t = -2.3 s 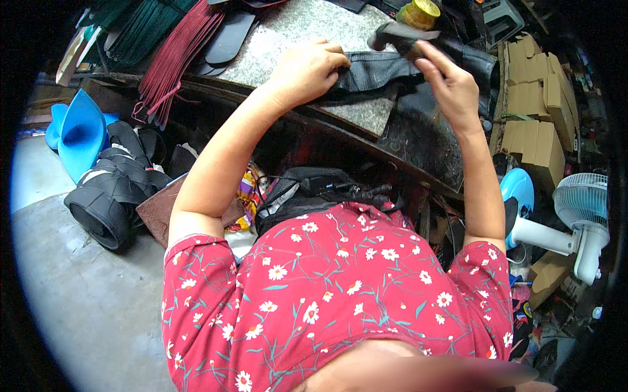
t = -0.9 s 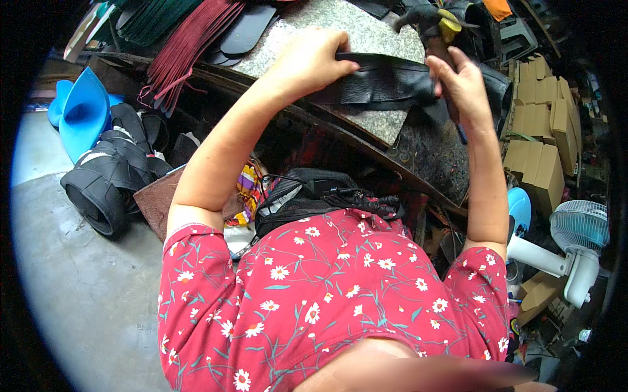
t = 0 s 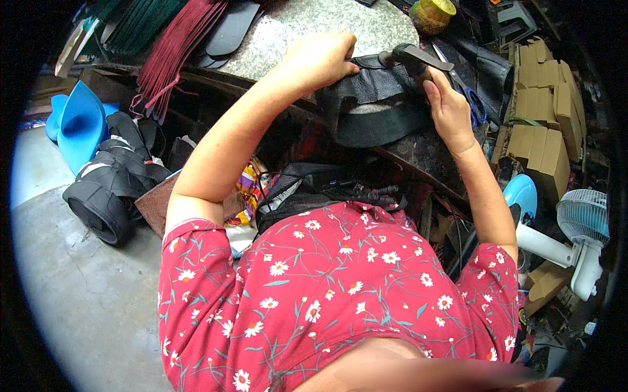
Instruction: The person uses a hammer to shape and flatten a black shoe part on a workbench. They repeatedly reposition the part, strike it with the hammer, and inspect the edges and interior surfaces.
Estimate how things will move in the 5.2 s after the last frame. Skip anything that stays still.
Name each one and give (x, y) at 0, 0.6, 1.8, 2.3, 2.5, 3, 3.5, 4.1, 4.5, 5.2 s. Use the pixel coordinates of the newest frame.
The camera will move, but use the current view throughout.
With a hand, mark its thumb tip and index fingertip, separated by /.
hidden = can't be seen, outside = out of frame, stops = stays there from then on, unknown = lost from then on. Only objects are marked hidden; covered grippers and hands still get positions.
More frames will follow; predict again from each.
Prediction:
claw hammer with wooden handle: (419, 67) (419, 48) (412, 64) (414, 67) (428, 56) (406, 58) (403, 57) (395, 55) (498, 48) (471, 52)
black leather shoe upper: (378, 98) (386, 96) (391, 98) (386, 96) (407, 87) (386, 89) (380, 92) (379, 90) (422, 81) (302, 8)
left hand: (355, 69)/(343, 54) (342, 116)/(341, 92) (366, 117)/(366, 111) (346, 115)/(353, 99) (366, 89)/(368, 81) (351, 109)/(359, 98) (350, 116)/(352, 109) (353, 116)/(355, 109) (409, 73)/(384, 48) (369, 55)/(374, 51)
right hand: (432, 71)/(432, 55) (433, 66)/(431, 48) (415, 81)/(417, 64) (420, 83)/(423, 69) (434, 77)/(436, 61) (412, 74)/(413, 56) (402, 79)/(402, 61) (394, 83)/(392, 58) (505, 56)/(491, 41) (482, 63)/(473, 46)

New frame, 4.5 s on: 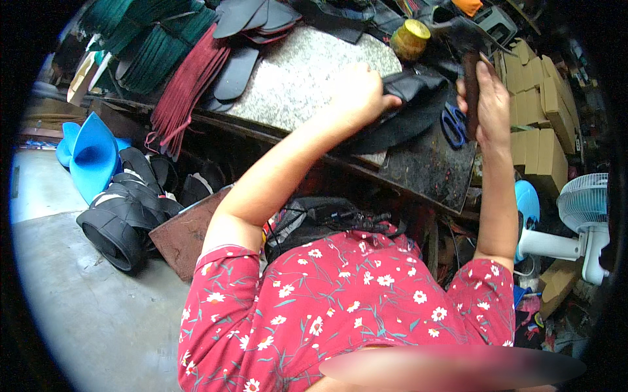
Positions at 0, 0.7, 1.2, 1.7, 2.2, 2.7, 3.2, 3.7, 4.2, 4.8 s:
claw hammer with wooden handle: (470, 61) (447, 71) (391, 77) (402, 83) (388, 79) (411, 88) (441, 84) (447, 78) (454, 77) (476, 75)
black leather shoe upper: (407, 108) (291, 54) (336, 88) (313, 100) (338, 95) (341, 104) (360, 131) (347, 68) (353, 68) (335, 67)
left hand: (394, 102)/(370, 82) (354, 92)/(358, 86) (349, 56)/(322, 34) (331, 56)/(328, 36) (364, 9)/(357, 13) (349, 86)/(334, 59) (330, 81)/(357, 68) (306, 62)/(296, 29) (316, 45)/(322, 36) outside
right hand: (477, 67)/(464, 56) (457, 80)/(448, 65) (402, 91)/(401, 78) (413, 97)/(408, 85) (402, 93)/(401, 78) (419, 98)/(414, 88) (446, 92)/(442, 81) (458, 92)/(455, 71) (463, 91)/(458, 72) (482, 88)/(475, 68)

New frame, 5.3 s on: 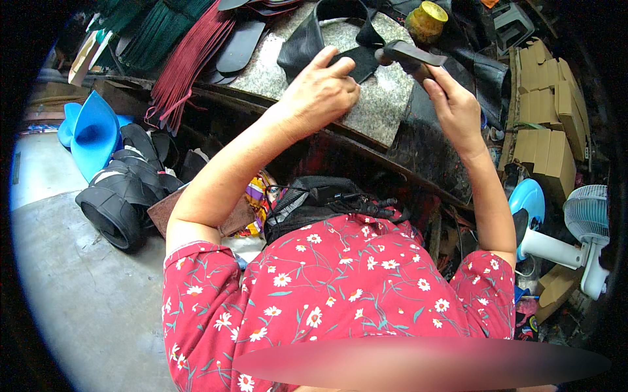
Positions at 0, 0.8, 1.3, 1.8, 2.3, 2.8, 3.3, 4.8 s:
claw hammer with wooden handle: (413, 62) (397, 64) (400, 60) (412, 42) (413, 54) (404, 48) (415, 44) (441, 16)
black leather shoe upper: (329, 41) (348, 45) (352, 43) (357, 42) (351, 44) (353, 49) (354, 45) (365, 23)
left hand: (347, 101)/(358, 89) (348, 60)/(303, 28) (313, 6)/(327, 12) (303, 18)/(318, 23) (291, 31)/(298, 29) (298, 33)/(307, 30) (320, 18)/(312, 24) (334, 32)/(316, 31)
right hand: (427, 81)/(426, 63) (411, 76)/(408, 60) (413, 74)/(412, 57) (424, 66)/(424, 47) (420, 73)/(420, 57) (413, 73)/(411, 55) (427, 63)/(427, 46) (446, 39)/(445, 25)

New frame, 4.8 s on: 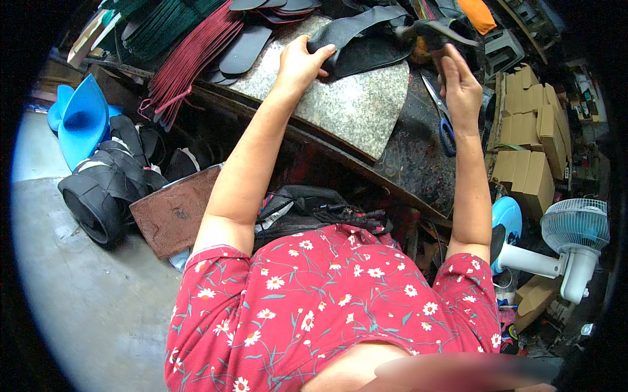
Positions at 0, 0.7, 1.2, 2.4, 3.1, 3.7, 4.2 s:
claw hammer with wooden handle: (438, 41) (414, 40) (386, 63) (390, 53) (381, 59) (350, 85) (369, 72)
black leather shoe upper: (365, 41) (361, 44) (364, 41) (339, 56) (346, 59) (340, 60) (340, 62)
left hand: (335, 46)/(318, 43) (334, 48)/(317, 48) (338, 47)/(325, 44) (306, 74)/(284, 70) (318, 77)/(300, 67) (302, 91)/(289, 83) (302, 92)/(286, 85)
right hand: (440, 63)/(441, 49) (420, 66)/(422, 50) (395, 74)/(397, 59) (403, 72)/(403, 57) (396, 81)/(397, 63) (367, 97)/(367, 78) (368, 104)/(368, 87)

